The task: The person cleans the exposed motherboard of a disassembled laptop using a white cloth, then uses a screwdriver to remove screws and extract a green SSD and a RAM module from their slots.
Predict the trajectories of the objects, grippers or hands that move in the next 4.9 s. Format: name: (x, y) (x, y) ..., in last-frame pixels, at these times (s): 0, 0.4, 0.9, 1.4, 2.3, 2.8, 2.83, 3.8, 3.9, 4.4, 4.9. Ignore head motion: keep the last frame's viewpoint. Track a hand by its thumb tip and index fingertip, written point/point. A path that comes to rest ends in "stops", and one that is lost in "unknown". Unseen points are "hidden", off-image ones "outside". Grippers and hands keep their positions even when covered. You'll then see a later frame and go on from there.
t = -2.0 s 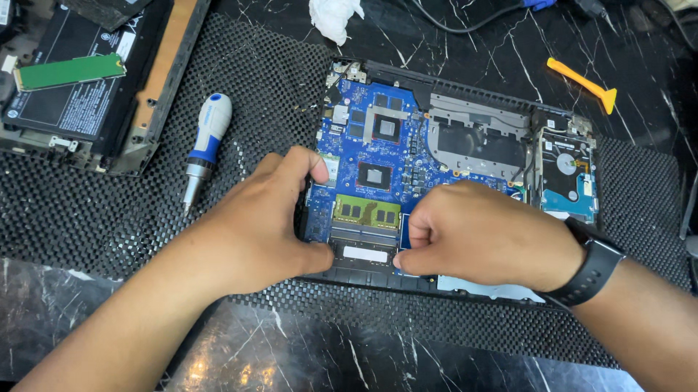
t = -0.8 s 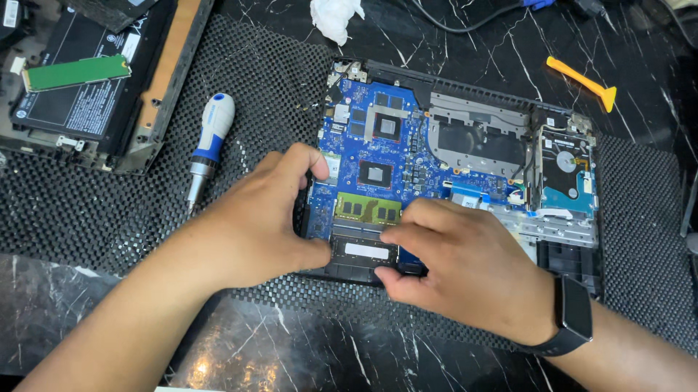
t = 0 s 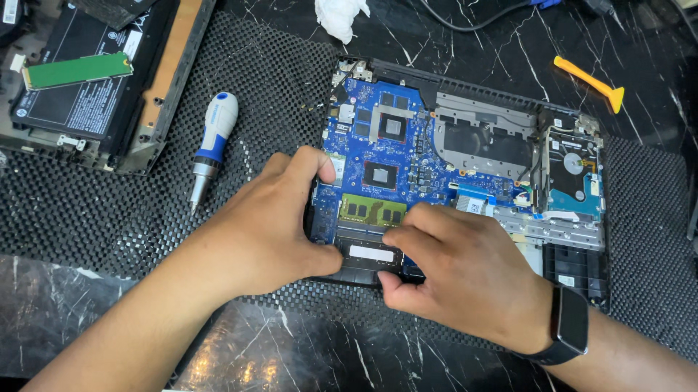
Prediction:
left hand: (332, 263)/(329, 189) (315, 259)/(326, 191) (325, 198)/(322, 172) (340, 211)/(318, 157) (348, 207)/(320, 159) (347, 206)/(319, 159) (348, 206)/(319, 160) (346, 207)/(319, 161) (344, 206)/(319, 160) (337, 206)/(316, 160) (331, 207)/(318, 167)
right hand: (384, 276)/(394, 243) (389, 272)/(392, 243) (424, 210)/(424, 216) (409, 217)/(434, 225) (411, 215)/(437, 220) (417, 213)/(444, 221) (416, 213)/(443, 221) (404, 216)/(434, 225) (407, 216)/(437, 227) (413, 215)/(439, 220) (416, 216)/(446, 215)

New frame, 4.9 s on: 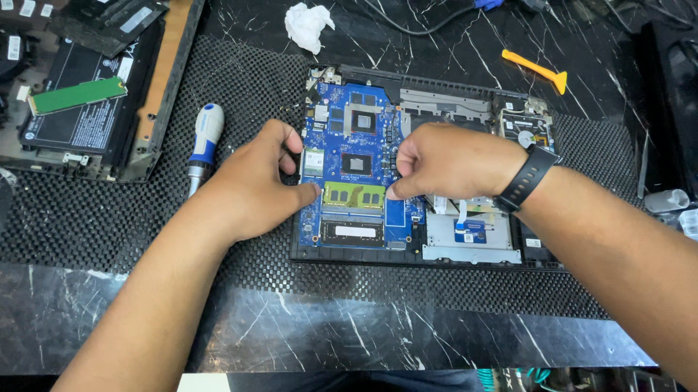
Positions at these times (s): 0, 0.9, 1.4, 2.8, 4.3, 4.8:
yellow-green RAM module: (353, 196) (352, 193) (357, 180) (78, 54) (87, 115) (96, 115)
green M.2 SSD stick: (77, 96) (77, 96) (77, 96) (77, 96) (64, 80) (61, 84)
left hand: (313, 194)/(298, 161) (296, 187)/(306, 182) (260, 148)/(261, 141) outside (42, 93)/(30, 93) outside
right hand: (390, 197)/(415, 192) (360, 183)/(368, 193) (376, 165)/(365, 183) (91, 49)/(103, 50) (95, 113)/(104, 123) (230, 54)/(253, 69)

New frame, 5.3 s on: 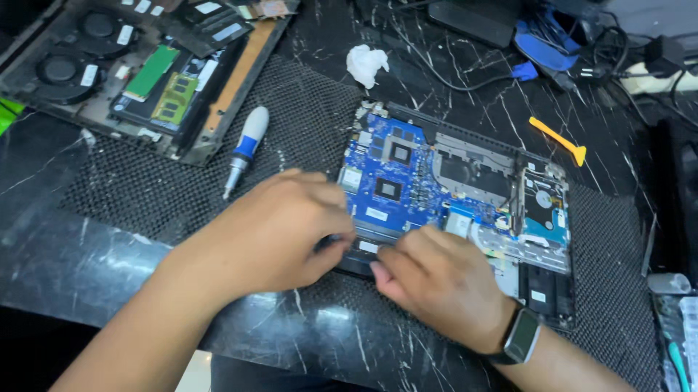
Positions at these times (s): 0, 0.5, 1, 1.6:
black RAM module with white label: (369, 247) (375, 252) (375, 253) (374, 260)
left hand: (340, 243)/(336, 250) (368, 254)/(340, 269) (365, 254)/(350, 263) (367, 270)/(341, 291)
right hand: (374, 265)/(385, 255) (381, 267)/(390, 276) (395, 268)/(394, 291) (385, 282)/(395, 309)

